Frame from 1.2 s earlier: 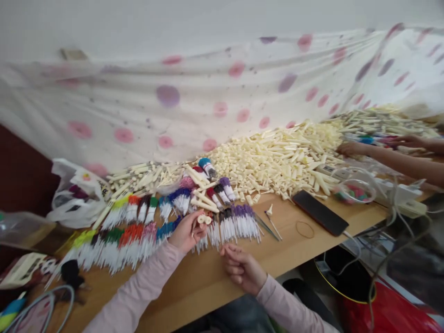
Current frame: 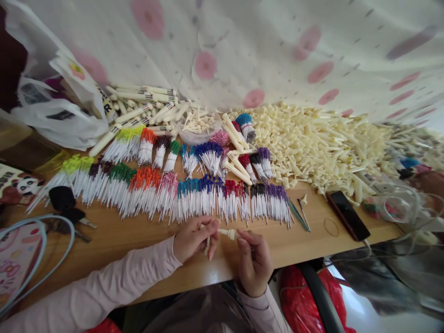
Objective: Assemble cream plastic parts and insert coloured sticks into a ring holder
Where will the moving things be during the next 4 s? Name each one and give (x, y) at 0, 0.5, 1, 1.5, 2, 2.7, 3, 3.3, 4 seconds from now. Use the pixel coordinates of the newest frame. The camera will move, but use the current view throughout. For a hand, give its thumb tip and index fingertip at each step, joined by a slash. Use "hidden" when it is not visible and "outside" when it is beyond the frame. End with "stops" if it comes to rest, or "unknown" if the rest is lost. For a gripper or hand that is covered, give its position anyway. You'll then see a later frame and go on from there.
cream plastic ring holder with stem: (207, 246) (204, 231) (200, 233) (201, 230) (200, 229) (201, 234) (203, 236) (203, 245) (203, 235)
left hand: (221, 220)/(216, 238) (224, 227)/(219, 245) (223, 233)/(217, 239) (225, 231)/(216, 238) (223, 228)/(215, 240) (224, 234)/(216, 242) (225, 237)/(219, 244) (222, 242)/(223, 241) (225, 233)/(218, 245)
right hand: (241, 240)/(238, 234) (240, 236)/(235, 234) (245, 232)/(237, 247) (244, 234)/(237, 234) unknown

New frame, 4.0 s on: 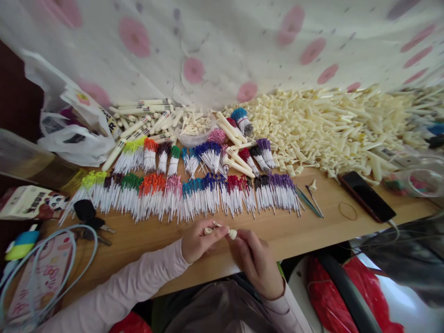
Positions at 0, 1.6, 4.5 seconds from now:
left hand: (228, 226)/(225, 239) (229, 226)/(219, 242) (234, 204)/(229, 210)
right hand: (238, 241)/(231, 240) (234, 228)/(234, 247) (253, 218)/(244, 216)

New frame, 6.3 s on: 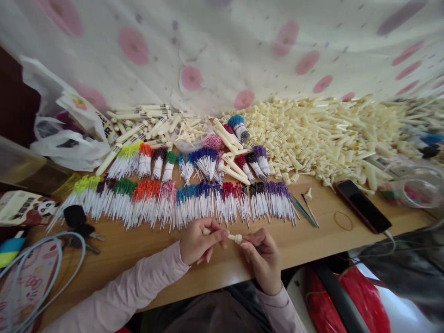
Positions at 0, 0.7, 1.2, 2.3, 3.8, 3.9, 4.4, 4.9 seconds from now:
cream plastic ring holder with stem: (236, 239) (234, 237) (233, 238) (230, 239) (229, 251) (228, 249) (228, 245) (225, 225)
left hand: (230, 231)/(220, 237) (229, 230)/(228, 241) (235, 243)/(228, 238) (233, 245)/(225, 244) (232, 255)/(222, 273) (230, 253)/(216, 271) (228, 248)/(213, 263) (222, 227)/(224, 227)
right hand: (242, 240)/(250, 247) (241, 235)/(246, 242) (240, 236)/(246, 244) (236, 234)/(243, 244) (232, 245)/(237, 265) (231, 245)/(239, 263) (231, 241)/(239, 260) (243, 233)/(240, 254)

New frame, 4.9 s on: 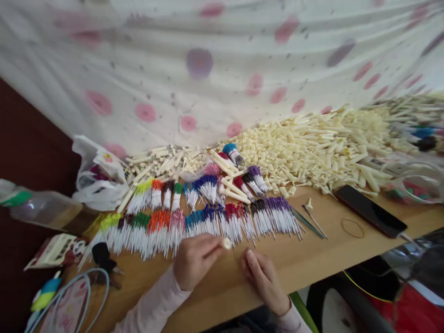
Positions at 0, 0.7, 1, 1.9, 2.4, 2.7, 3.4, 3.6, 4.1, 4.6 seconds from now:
cream plastic ring holder with stem: hidden hidden hidden hidden hidden (225, 244) (232, 258) stops
left hand: (223, 245)/(226, 246) (243, 245)/(243, 245) (252, 264)/(251, 268) (252, 271)/(247, 267) (242, 255)/(238, 259) (232, 254)/(238, 241) (234, 263)/(230, 259) (234, 258)/(236, 258) (235, 257)/(233, 256) (233, 251)/(233, 259)
right hand: (247, 251)/(248, 273) (257, 247)/(245, 260) (251, 254)/(238, 254) (252, 247)/(236, 242) (237, 251)/(244, 266) (242, 252)/(242, 259) (239, 259)/(235, 254) (239, 259)/(236, 255) (238, 259)/(237, 254) (239, 256)/(242, 265)

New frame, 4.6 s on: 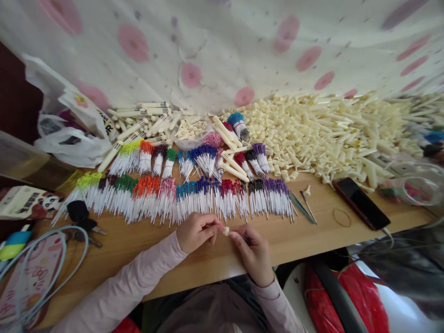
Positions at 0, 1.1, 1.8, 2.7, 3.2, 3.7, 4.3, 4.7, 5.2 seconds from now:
left hand: (226, 227)/(224, 234) (231, 239)/(227, 236) (233, 240)/(228, 234) (230, 228)/(221, 246) (230, 233)/(223, 249) (230, 231)/(221, 247) (231, 234)/(225, 245) (177, 126)/(175, 123) (305, 184)/(315, 193)
right hand: (232, 232)/(233, 240) (237, 229)/(240, 251) (236, 230)/(239, 250) (237, 230)/(239, 248) (239, 228)/(240, 247) (234, 233)/(235, 248) (237, 226)/(239, 242) (300, 216)/(293, 227) (306, 220)/(297, 227)

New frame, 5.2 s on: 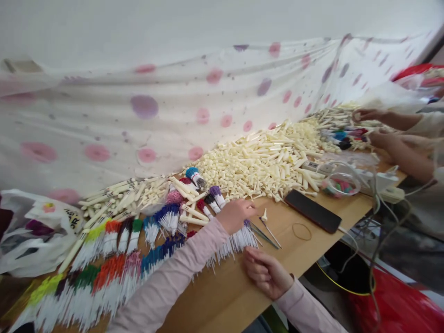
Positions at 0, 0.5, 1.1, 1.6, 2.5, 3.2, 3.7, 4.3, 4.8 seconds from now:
cream plastic cone-shaped part: (264, 216) hidden hidden hidden hidden (168, 280) (164, 278) (163, 282) (165, 285)
cream plastic ring holder with stem: hidden hidden hidden hidden (242, 186) (177, 289) (172, 288) (169, 300) (178, 296)
left hand: (247, 213)/(260, 217) (267, 214)/(269, 217) (268, 198)/(264, 191) (260, 188)/(260, 188) (248, 186)/(246, 193) (174, 287)/(190, 278) (169, 281)/(175, 288) (166, 287)/(171, 298) (171, 292)/(176, 296)
right hand: (249, 251)/(253, 259) (249, 249)/(251, 258) (253, 250)/(252, 258) (248, 249)/(252, 258) (255, 256)/(247, 246) (216, 258)/(212, 265) (192, 274)/(196, 282) (176, 300)/(172, 291) (183, 296)/(190, 310)

